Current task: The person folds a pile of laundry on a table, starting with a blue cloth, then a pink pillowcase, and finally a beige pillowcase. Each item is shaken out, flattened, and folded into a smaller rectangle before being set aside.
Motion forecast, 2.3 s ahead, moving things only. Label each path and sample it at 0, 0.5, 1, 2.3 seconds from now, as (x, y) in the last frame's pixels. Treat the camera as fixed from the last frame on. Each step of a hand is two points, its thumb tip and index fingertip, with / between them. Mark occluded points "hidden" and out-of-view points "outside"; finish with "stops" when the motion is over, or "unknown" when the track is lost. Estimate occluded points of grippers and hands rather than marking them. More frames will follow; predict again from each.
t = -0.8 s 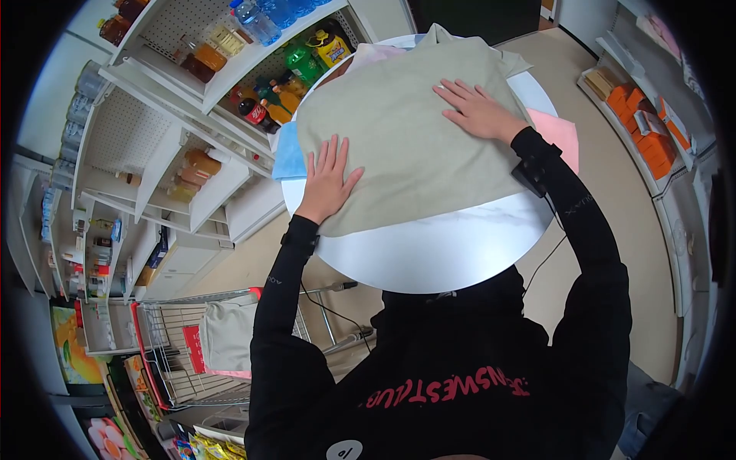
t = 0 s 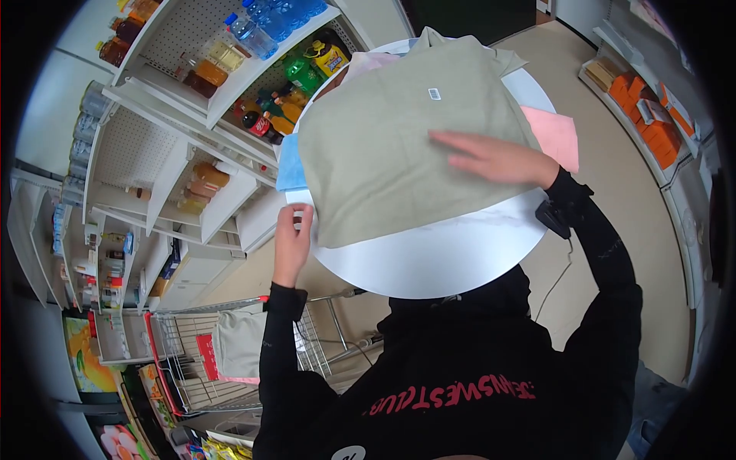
beige pillowcase: (412, 144) (418, 143) (433, 126) (457, 121)
left hand: (318, 216)/(311, 199) (313, 180)/(317, 171) (328, 173)/(329, 162) (488, 186)/(485, 147)
right hand: (454, 164)/(435, 135) (412, 164)/(396, 139) (351, 219)/(338, 167) (508, 145)/(510, 119)

